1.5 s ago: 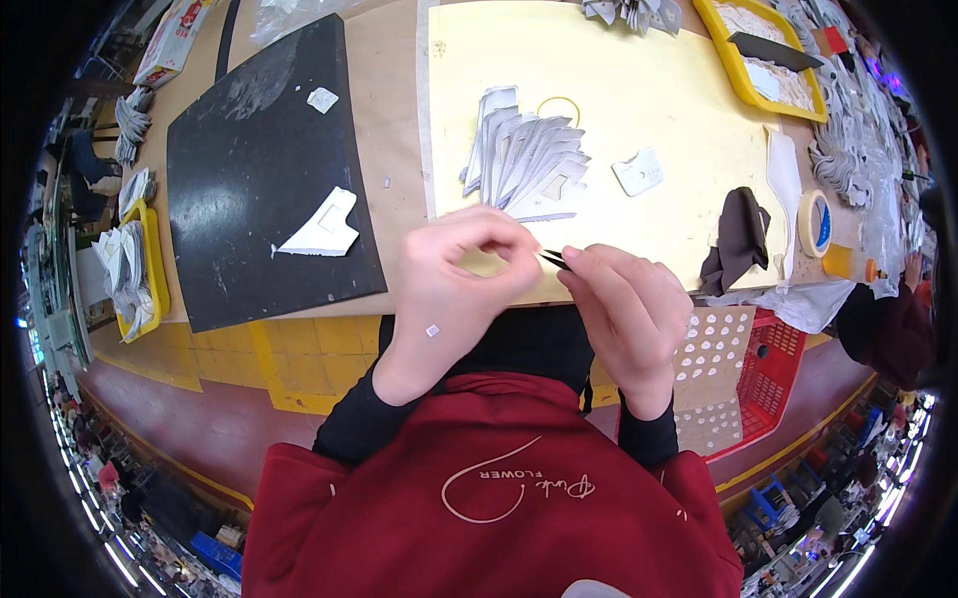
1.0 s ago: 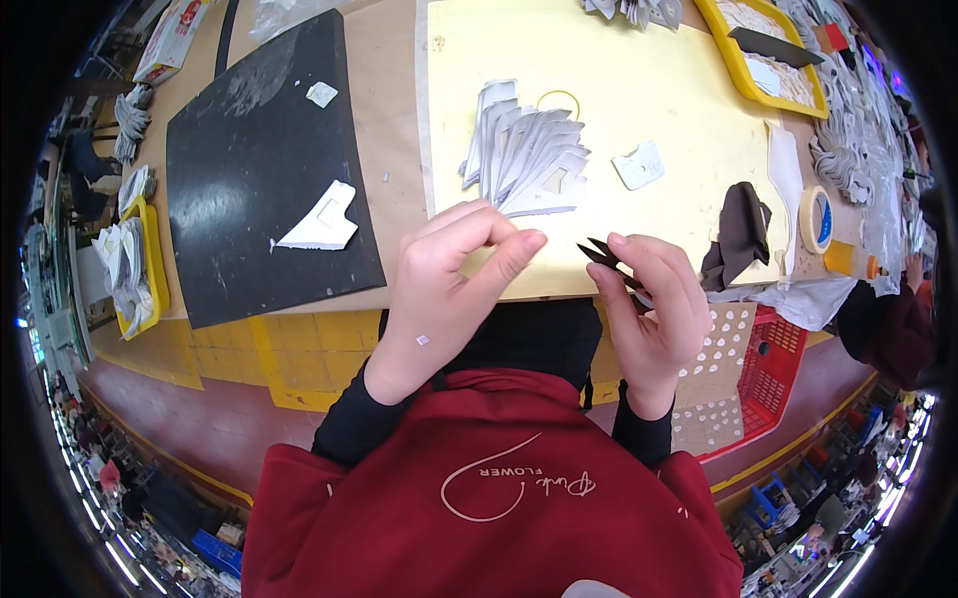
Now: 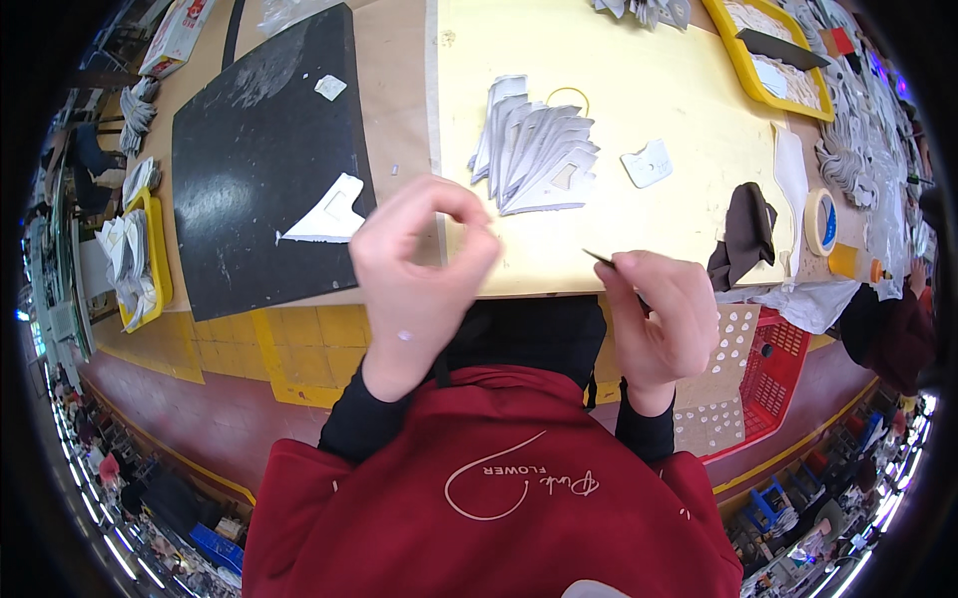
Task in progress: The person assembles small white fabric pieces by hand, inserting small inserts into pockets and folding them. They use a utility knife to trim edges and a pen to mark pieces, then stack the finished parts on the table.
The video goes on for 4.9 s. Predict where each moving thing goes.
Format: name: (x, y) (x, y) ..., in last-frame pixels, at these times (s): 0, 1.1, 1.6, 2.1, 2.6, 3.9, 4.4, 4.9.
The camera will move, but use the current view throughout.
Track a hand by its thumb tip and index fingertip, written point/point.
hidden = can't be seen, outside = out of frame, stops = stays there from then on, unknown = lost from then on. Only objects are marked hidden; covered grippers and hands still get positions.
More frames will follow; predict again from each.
black thread snips: (609, 265) (628, 260) (600, 264) (569, 268) (533, 274) (548, 254) (533, 251) (539, 255)
white fabric piece with window: (558, 184) (561, 181) (550, 175) (486, 260) (460, 256) (510, 223) (520, 206) (523, 210)
left hand: (477, 227)/(471, 231) (531, 210)/(523, 187) (549, 236)/(543, 226) (504, 281)/(492, 274) (461, 262)/(430, 232) (485, 244)/(469, 237) (498, 246)/(490, 236) (504, 253)/(496, 244)
right hand: (607, 267)/(615, 253) (597, 259)/(612, 213) (600, 176)/(614, 129) (540, 186)/(527, 160) (515, 289)/(506, 228) (545, 274)/(528, 242) (525, 267)/(518, 224) (529, 270)/(522, 230)

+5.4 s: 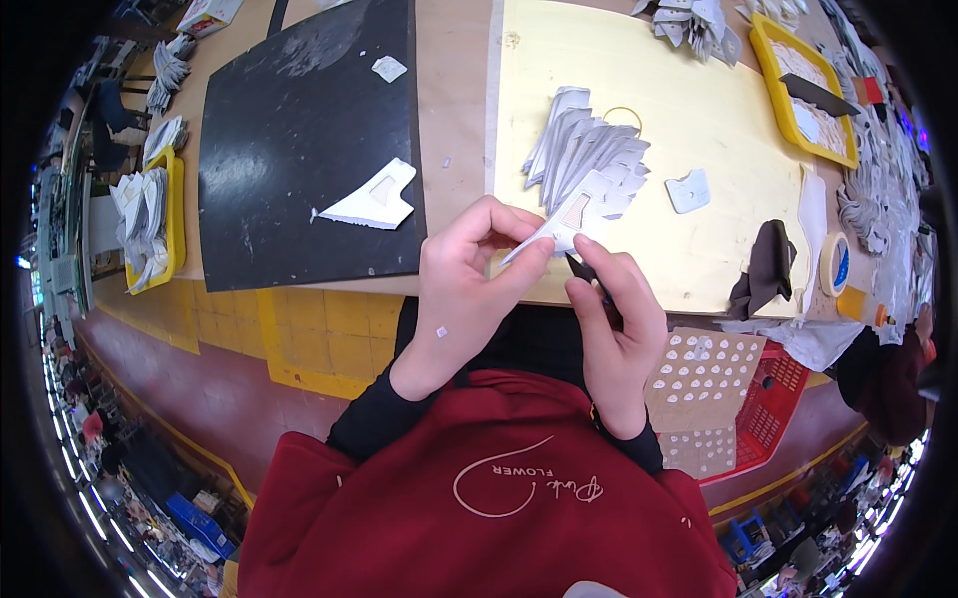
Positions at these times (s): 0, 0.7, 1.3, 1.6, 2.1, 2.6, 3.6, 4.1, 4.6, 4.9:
black thread snips: (590, 280) (584, 270) (505, 341) (616, 303) (644, 293) (563, 278) (586, 278) (590, 305) (526, 322) (593, 319)
white fabric piece with window: (569, 220) (556, 219) (450, 181) (376, 195) (376, 203) stops
white fabric piece with window: (598, 199) (598, 199) (598, 199) (598, 199) (585, 198) (563, 235) (586, 243) (563, 254) (540, 176) (386, 176)
left hand: (544, 244)/(536, 237) (536, 235)/(526, 232) (439, 193)/(432, 170) (359, 188)/(352, 165) (562, 226)/(552, 203) (525, 263)/(514, 241) (562, 279)/(563, 240) (554, 266)/(551, 236) (514, 203)/(511, 184) (359, 182)/(351, 172)
right hand: (567, 285)/(570, 239) (575, 294)/(565, 255) (515, 358)/(487, 307) (590, 315)/(596, 262) (628, 306)/(634, 281) (562, 288)/(557, 254) (578, 295)/(581, 263) (605, 284)/(579, 256) (516, 341)/(473, 314) (568, 331)/(570, 275)

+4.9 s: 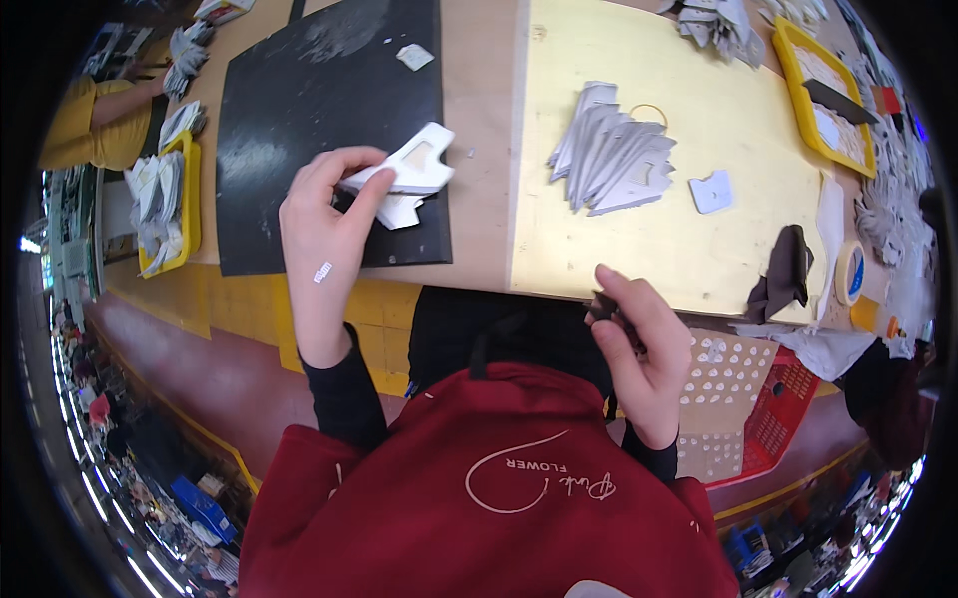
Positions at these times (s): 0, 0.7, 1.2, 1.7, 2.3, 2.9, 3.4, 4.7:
black thread snips: (614, 314) (661, 289) (643, 273) (637, 276) (628, 289) (627, 282) (611, 295) (618, 287)
white fabric piece with window: (639, 181) (634, 184) (634, 237) (637, 241) (632, 240) (625, 234) (612, 222) (581, 254)
left hand: (382, 170)/(375, 159) (599, 210)/(597, 191) (591, 247)/(576, 243) (589, 266)/(574, 259) (592, 272)/(577, 265) (592, 272)/(577, 265) (573, 243)/(555, 240) (563, 281)/(577, 227)
right hand: (588, 325)/(592, 269) (644, 306)/(657, 262) (618, 289)/(625, 259) (610, 293)/(618, 266) (610, 293)/(617, 261) (615, 286)/(621, 249) (594, 306)/(593, 276) (603, 301)/(614, 257)

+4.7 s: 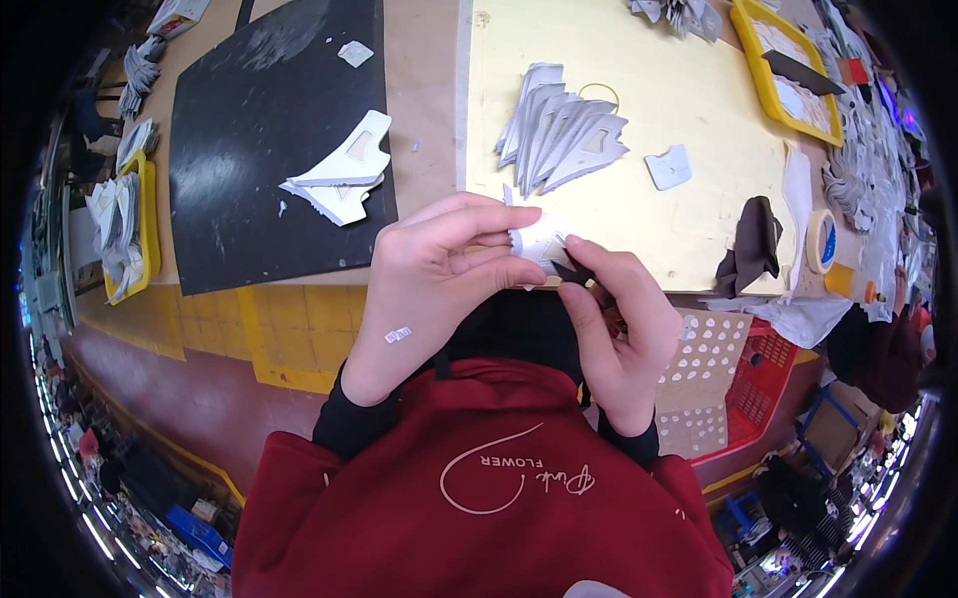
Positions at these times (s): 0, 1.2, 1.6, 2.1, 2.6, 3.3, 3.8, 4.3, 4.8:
black thread snips: (578, 274) (576, 277) (574, 276) (572, 255) (569, 266) (517, 351) (608, 310) (614, 296) (590, 280)
white fabric piece with window: (536, 242) (543, 247) (545, 248) (548, 241) (543, 229) (426, 166) (337, 169) stops
white fabric piece with window: (591, 148) (591, 148) (591, 148) (591, 148) (591, 148) (591, 148) (591, 148) (565, 198) (548, 241)
left hand: (519, 272)/(530, 215) (533, 280)/(545, 238) (537, 279)/(547, 236) (533, 271)/(541, 228) (531, 262)/(545, 207) (414, 172)/(385, 125) (554, 195)/(546, 168) (529, 198)/(520, 195) (528, 260)/(535, 241)
right hand: (564, 289)/(570, 243) (564, 293)/(572, 245) (563, 292)/(570, 245) (562, 284)/(558, 251) (577, 277)/(560, 245) (497, 372)/(446, 337) (581, 319)/(580, 270) (586, 308)/(593, 256) (569, 288)/(571, 229)

